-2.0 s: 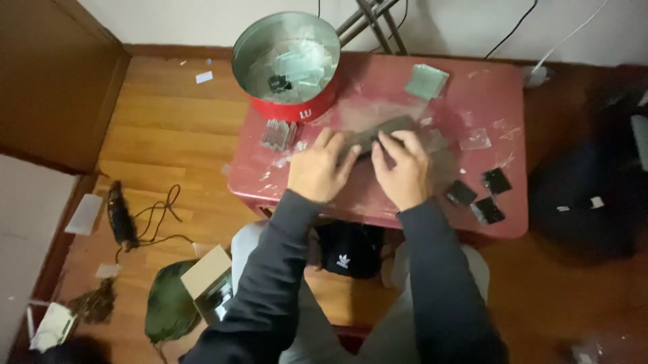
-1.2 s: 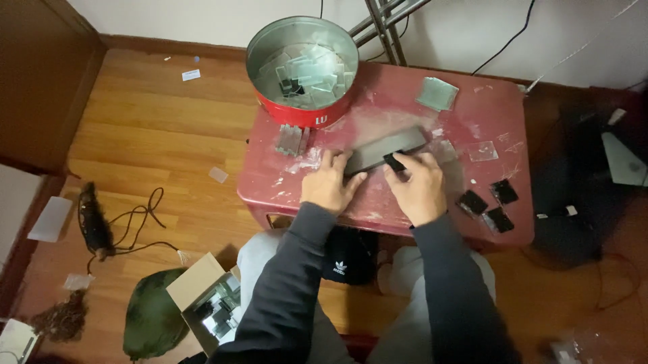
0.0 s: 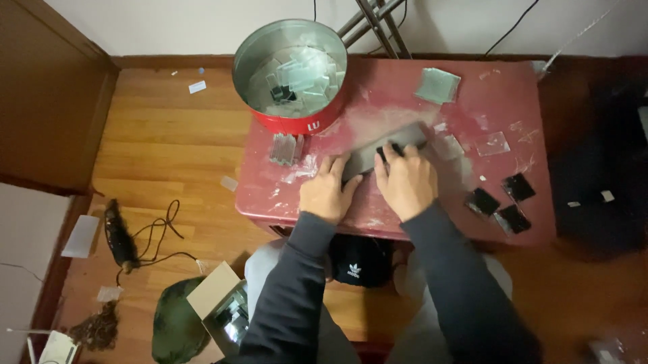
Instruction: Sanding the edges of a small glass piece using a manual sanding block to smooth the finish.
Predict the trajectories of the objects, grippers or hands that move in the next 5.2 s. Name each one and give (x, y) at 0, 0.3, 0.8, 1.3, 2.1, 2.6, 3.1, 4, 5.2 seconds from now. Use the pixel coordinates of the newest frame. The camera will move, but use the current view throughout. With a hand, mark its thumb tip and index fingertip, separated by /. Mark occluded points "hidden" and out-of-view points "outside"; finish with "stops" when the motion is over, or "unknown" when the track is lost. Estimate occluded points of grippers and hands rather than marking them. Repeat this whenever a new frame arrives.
small black square glass piece: (390, 152) (389, 153) (388, 152) (376, 163) (389, 151) (377, 162) (393, 147) stops
right hand: (378, 159)/(385, 145) (376, 160)/(385, 146) (376, 160)/(383, 146) (366, 172)/(372, 157) (376, 158)/(383, 145) (367, 171)/(373, 156) (385, 152)/(392, 140) stops

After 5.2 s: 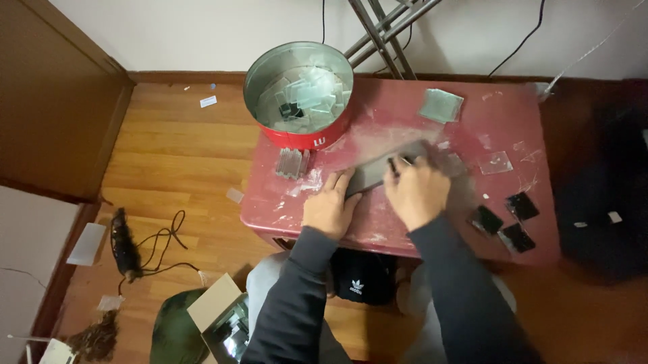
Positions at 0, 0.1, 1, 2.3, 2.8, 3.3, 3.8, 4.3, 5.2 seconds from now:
small black square glass piece: (400, 164) (399, 165) (396, 162) (385, 175) (399, 163) (383, 179) (394, 164) (390, 170) (382, 177)
right hand: (389, 171)/(397, 158) (387, 173)/(395, 162) (386, 167)/(394, 155) (374, 181)/(381, 169) (390, 170)/(396, 157) (373, 187)/(379, 173) (383, 172)/(393, 159) (379, 177)/(388, 166) (371, 184)/(378, 172)

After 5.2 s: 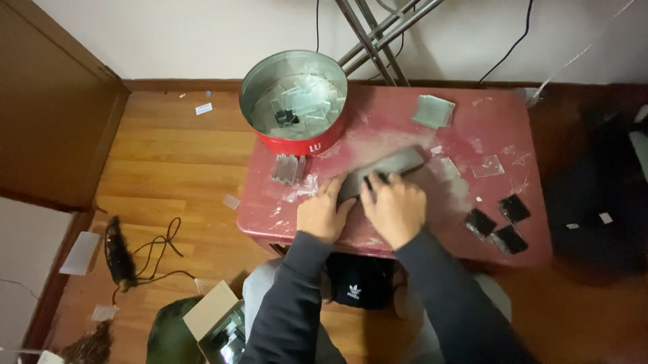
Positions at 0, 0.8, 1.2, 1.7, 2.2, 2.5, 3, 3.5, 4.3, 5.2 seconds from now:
small black square glass piece: (375, 180) (390, 164) (380, 175) (383, 173) (374, 182) (385, 171) (372, 181) (386, 168) (370, 184) (376, 180)
right hand: (363, 188)/(370, 176) (379, 172)/(387, 159) (369, 183)/(377, 172) (373, 180)/(380, 172) (364, 189)/(371, 178) (374, 177)/(379, 167) (361, 190)/(368, 177) (375, 175)/(383, 162) (360, 191)/(365, 181) (366, 188)/(372, 175)

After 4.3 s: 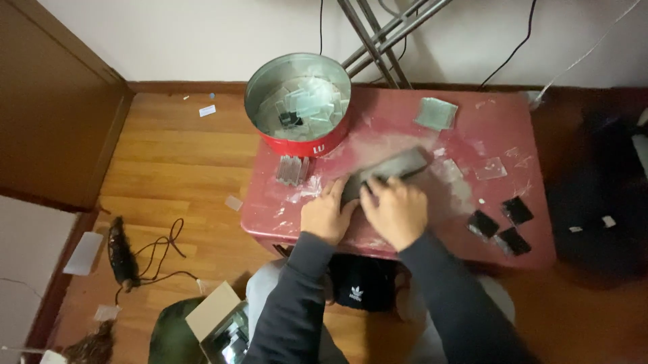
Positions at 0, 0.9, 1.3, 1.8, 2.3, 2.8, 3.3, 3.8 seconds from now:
small black square glass piece: (374, 185) (379, 181) (379, 184) (398, 164) (378, 185) (383, 182) (385, 179) (373, 184)
right hand: (363, 192)/(369, 181) (370, 189)/(375, 176) (370, 191)/(374, 179) (391, 172)/(398, 161) (369, 192)/(375, 179) (377, 185)/(390, 181) (375, 181)/(385, 175) (374, 189)/(376, 180)

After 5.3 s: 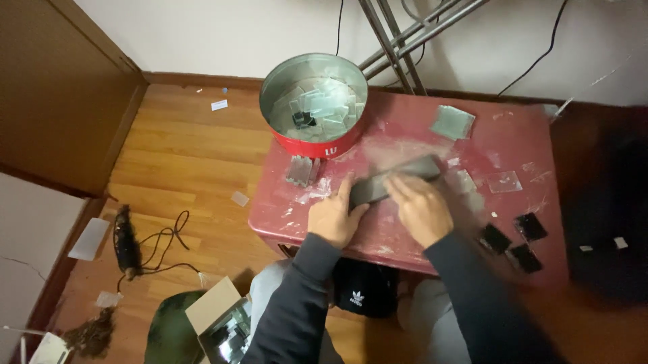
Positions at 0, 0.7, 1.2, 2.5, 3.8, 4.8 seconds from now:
small black square glass piece: (394, 185) (392, 188) (398, 182) (418, 175) (411, 182) (399, 187)
left hand: (365, 210)/(352, 176) (368, 209)/(354, 177) (366, 209)/(355, 178) (365, 208)/(356, 179) (367, 211)/(357, 183) (366, 215)/(357, 189)
right hand: (400, 196)/(384, 180) (396, 200)/(384, 181) (397, 195)/(388, 178) (417, 188)/(413, 165) (404, 201)/(399, 178) (399, 197)/(392, 178)

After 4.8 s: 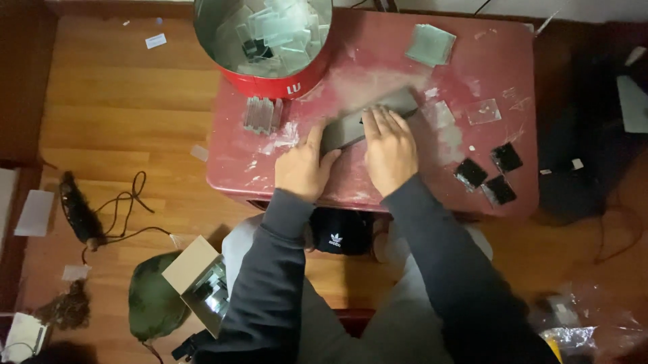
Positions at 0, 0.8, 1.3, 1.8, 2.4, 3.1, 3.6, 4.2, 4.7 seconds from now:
small black square glass piece: (372, 119) (391, 119) (365, 132) (352, 144) (356, 137) (359, 137) (362, 133) (366, 131) (360, 135)
left hand: (337, 155)/(325, 125) (359, 149)/(352, 131) (363, 154)/(351, 123) (338, 135)/(335, 122) (327, 127)/(324, 117) (360, 156)/(347, 123) (368, 153)/(354, 118) (363, 146)/(353, 123) (351, 142)/(348, 134)
right hand: (372, 131)/(363, 109) (404, 113)/(400, 102) (372, 128)/(374, 118) (359, 139)/(359, 131) (362, 131)/(363, 123) (361, 123)/(362, 117) (366, 120)/(364, 116) (370, 117)/(367, 114) (366, 126)/(361, 116)

